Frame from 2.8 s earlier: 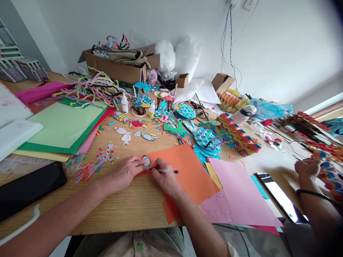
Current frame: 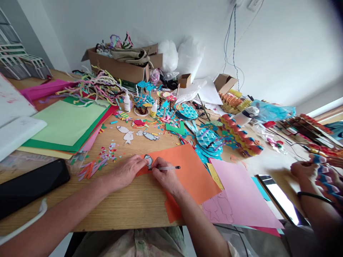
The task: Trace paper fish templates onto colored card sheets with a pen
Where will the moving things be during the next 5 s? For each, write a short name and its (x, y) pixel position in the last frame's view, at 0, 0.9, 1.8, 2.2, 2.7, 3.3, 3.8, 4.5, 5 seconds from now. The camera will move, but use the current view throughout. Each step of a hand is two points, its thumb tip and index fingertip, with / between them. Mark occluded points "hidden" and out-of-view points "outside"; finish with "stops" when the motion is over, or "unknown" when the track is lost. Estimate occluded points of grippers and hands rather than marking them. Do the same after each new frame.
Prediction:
pen with black ends: (166, 168) (165, 165) (166, 165) (164, 166) (161, 166) (164, 161) (161, 163) (162, 161) (160, 153)
left hand: (139, 166)/(150, 166) (136, 166)/(149, 164) (136, 165)/(150, 164) (136, 166)/(149, 165) (136, 166)/(148, 163) (138, 166)/(151, 163) (144, 189)/(155, 183) (146, 175)/(153, 168) (146, 177)/(154, 167)
right hand: (156, 170)/(154, 170) (155, 166)/(153, 167) (156, 167)/(154, 167) (154, 167)/(152, 168) (152, 166)/(149, 166) (153, 156)/(150, 155) (151, 157)/(148, 157) (151, 157)/(148, 158) (152, 162)/(149, 162)

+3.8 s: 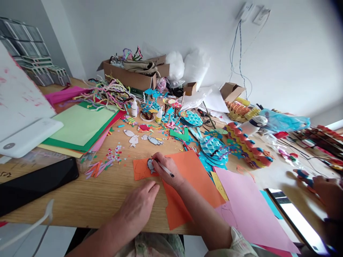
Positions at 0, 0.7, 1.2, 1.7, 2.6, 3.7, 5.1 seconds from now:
pen with black ends: (164, 168) (165, 166) (163, 157) (162, 158) (161, 160) (161, 160) (166, 166)
left hand: (145, 192)/(157, 187) (149, 179)/(156, 172) (149, 180)/(157, 171) (149, 180)/(157, 173) (149, 179)/(158, 172) (149, 180)/(158, 174) (148, 177)/(157, 171)

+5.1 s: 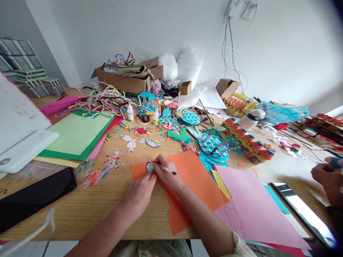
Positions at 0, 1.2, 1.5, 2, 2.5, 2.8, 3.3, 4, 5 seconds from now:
pen with black ends: (165, 168) (167, 172) (164, 173) (164, 174) (166, 173) (166, 174) (167, 177) (185, 170) (176, 192)
left hand: (148, 181)/(157, 175) (138, 169)/(150, 170) (140, 168)/(150, 169) (140, 169)/(150, 171) (139, 169)/(150, 170) (139, 169)/(149, 171) (141, 168)/(150, 171) (142, 169)/(150, 171) (146, 169)/(150, 168)
right hand: (156, 164)/(154, 166) (155, 173)/(154, 173) (154, 174)/(152, 175) (154, 175)/(152, 175) (156, 175)/(154, 175) (157, 176)/(154, 177) (158, 179)/(155, 180) (169, 168)/(169, 169) (169, 179)/(164, 177)

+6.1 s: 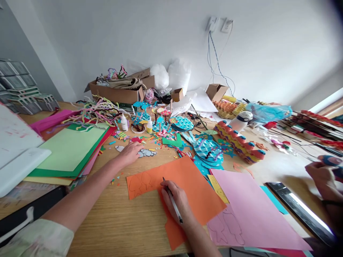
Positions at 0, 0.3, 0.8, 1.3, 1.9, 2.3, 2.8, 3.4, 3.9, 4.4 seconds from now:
pen with black ends: (173, 201) (184, 212) (204, 250) (233, 237) (222, 207) (222, 202) (218, 195) (206, 182) (216, 172) (196, 145)
orange card sheet: (185, 193) (185, 193) (185, 193) (185, 193) (180, 194) (180, 195) (181, 196) (177, 195) (179, 188) (171, 168)
left hand: (138, 154)/(144, 152) (131, 168)/(134, 170) (128, 177)/(135, 175) (130, 178)/(138, 173) (129, 181)/(139, 174) (134, 178)/(143, 172) (136, 174)/(144, 172) (140, 175)/(149, 173) (148, 182)/(153, 170) (143, 173)/(144, 160)
right hand: (165, 189)/(160, 187) (174, 197)/(169, 192) (195, 234)/(193, 220) (223, 216)/(221, 207) (220, 202)/(215, 196) (218, 198)/(215, 193) (214, 191)/(212, 185) (204, 181)/(201, 176) (208, 163)/(209, 165) (186, 141)/(187, 140)

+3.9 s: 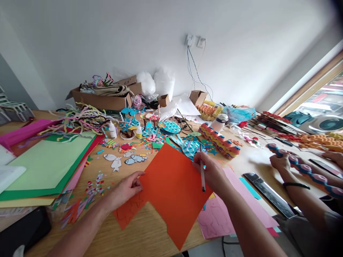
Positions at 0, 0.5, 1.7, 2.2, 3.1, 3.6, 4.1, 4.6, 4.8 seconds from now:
pen with black ends: (202, 170) (183, 147) (179, 209) (175, 214) (175, 213) (176, 214) (178, 216) (182, 218) (175, 216)
orange card sheet: (171, 189) (162, 171) (163, 177) stops
left hand: (141, 187)/(146, 175) (135, 180)/(136, 166) (133, 211)/(141, 215) (142, 190)/(145, 188) (145, 162)/(146, 163) (146, 177)/(146, 183) (145, 179)/(145, 185) (138, 191)/(147, 194) (133, 201)/(144, 209)
right hand: (194, 163)/(195, 164) (174, 144)/(175, 143) (165, 199)/(161, 200) (162, 208)/(162, 210) (162, 208)/(163, 211) (163, 208)/(163, 211) (163, 209)/(165, 211) (167, 210)/(167, 212) (163, 211)/(163, 212)

